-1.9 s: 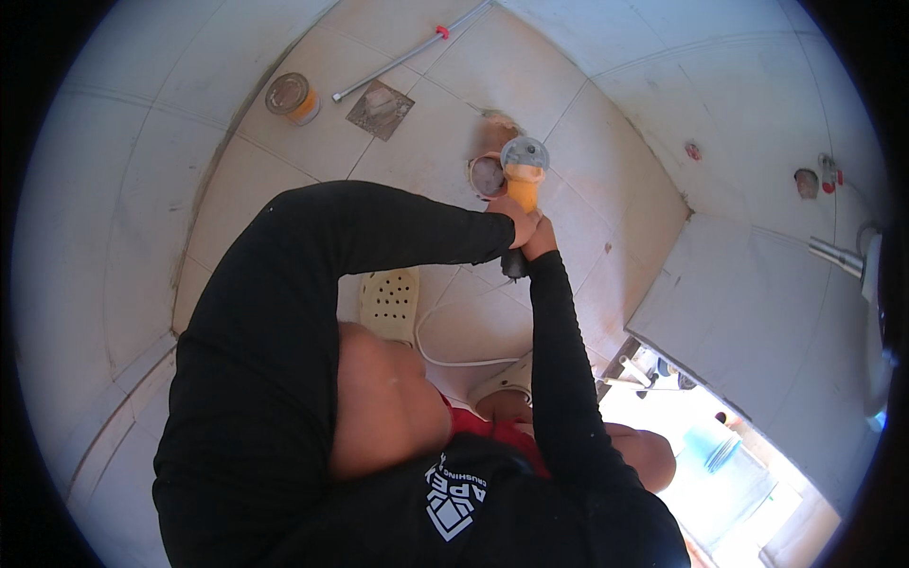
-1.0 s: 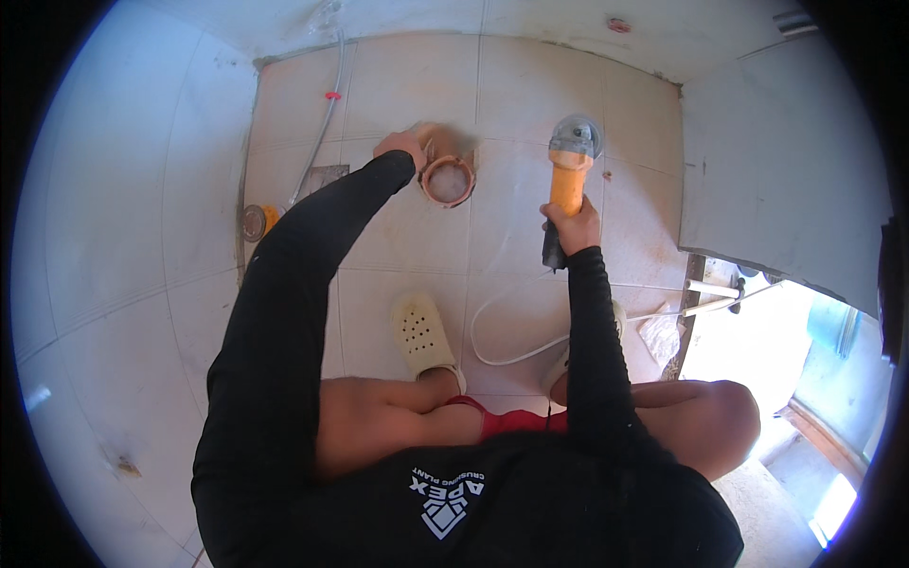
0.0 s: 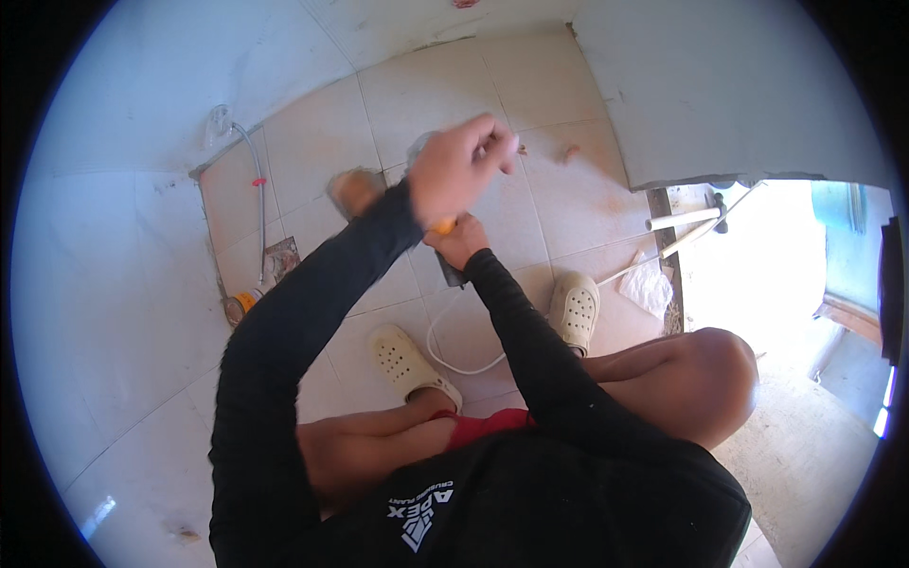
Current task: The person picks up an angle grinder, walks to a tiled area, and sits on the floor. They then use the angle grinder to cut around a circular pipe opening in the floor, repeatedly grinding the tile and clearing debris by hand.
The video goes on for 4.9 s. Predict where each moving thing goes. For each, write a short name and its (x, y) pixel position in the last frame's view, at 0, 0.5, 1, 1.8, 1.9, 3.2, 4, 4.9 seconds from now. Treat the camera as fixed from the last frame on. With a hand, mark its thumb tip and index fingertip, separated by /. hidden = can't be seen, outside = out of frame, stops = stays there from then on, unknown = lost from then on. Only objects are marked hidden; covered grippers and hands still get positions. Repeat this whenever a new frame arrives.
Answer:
orange angle grinder: (445, 223) (409, 199) (430, 232) (391, 265) (390, 264) (409, 231) (373, 268) (376, 266)
orange pipe fragment: (571, 153) (617, 174) stops
left hand: (510, 150)/(506, 152) (439, 557)/(445, 551) outside (400, 275)/(402, 292) (400, 275)/(398, 292) (421, 235)/(418, 250) (374, 272)/(396, 264) (377, 268)/(401, 263)
right hand: (426, 233)/(449, 216) (394, 231)/(410, 214) (413, 263)/(439, 249) (391, 289)/(402, 288) (388, 290)/(399, 289) (416, 248)/(430, 230) (394, 283)/(400, 264) (394, 277)/(402, 262)

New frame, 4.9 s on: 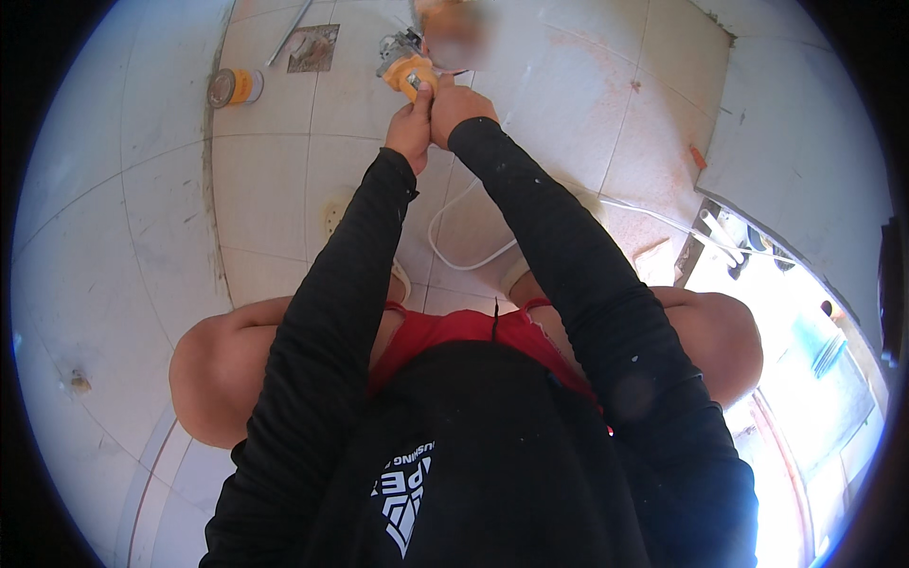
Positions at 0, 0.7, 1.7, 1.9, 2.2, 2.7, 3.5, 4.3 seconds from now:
orange angle grinder: (418, 82) (418, 83) (416, 80) (415, 79) (416, 79) (412, 66) (458, 42) (525, 67)
left hand: (421, 82)/(443, 94) (422, 83)/(442, 99) (424, 83)/(437, 100) (424, 82)/(437, 100) (423, 81)/(436, 99) (420, 70)/(430, 87) (408, 57)/(403, 61) (420, 33)/(406, 28)
right hand: (433, 103)/(447, 94) (431, 105)/(445, 97) (426, 115)/(445, 97) (425, 117)/(444, 96) (423, 117)/(443, 95) (415, 100)/(435, 86) (437, 70)/(479, 53) (510, 50)/(542, 49)

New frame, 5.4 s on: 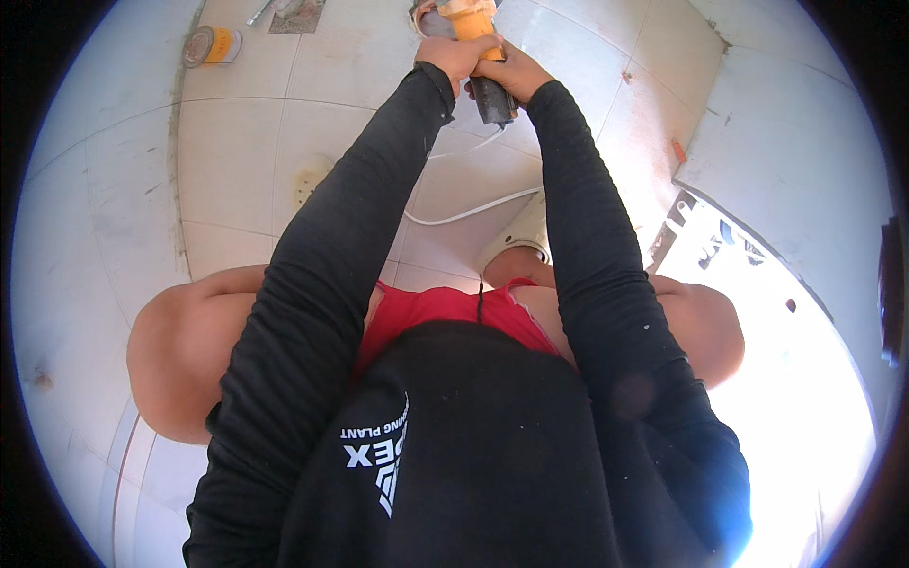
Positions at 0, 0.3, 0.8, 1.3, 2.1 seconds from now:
right hand: (466, 66)/(471, 53) (476, 51)/(501, 44) (476, 57)/(498, 44) unknown

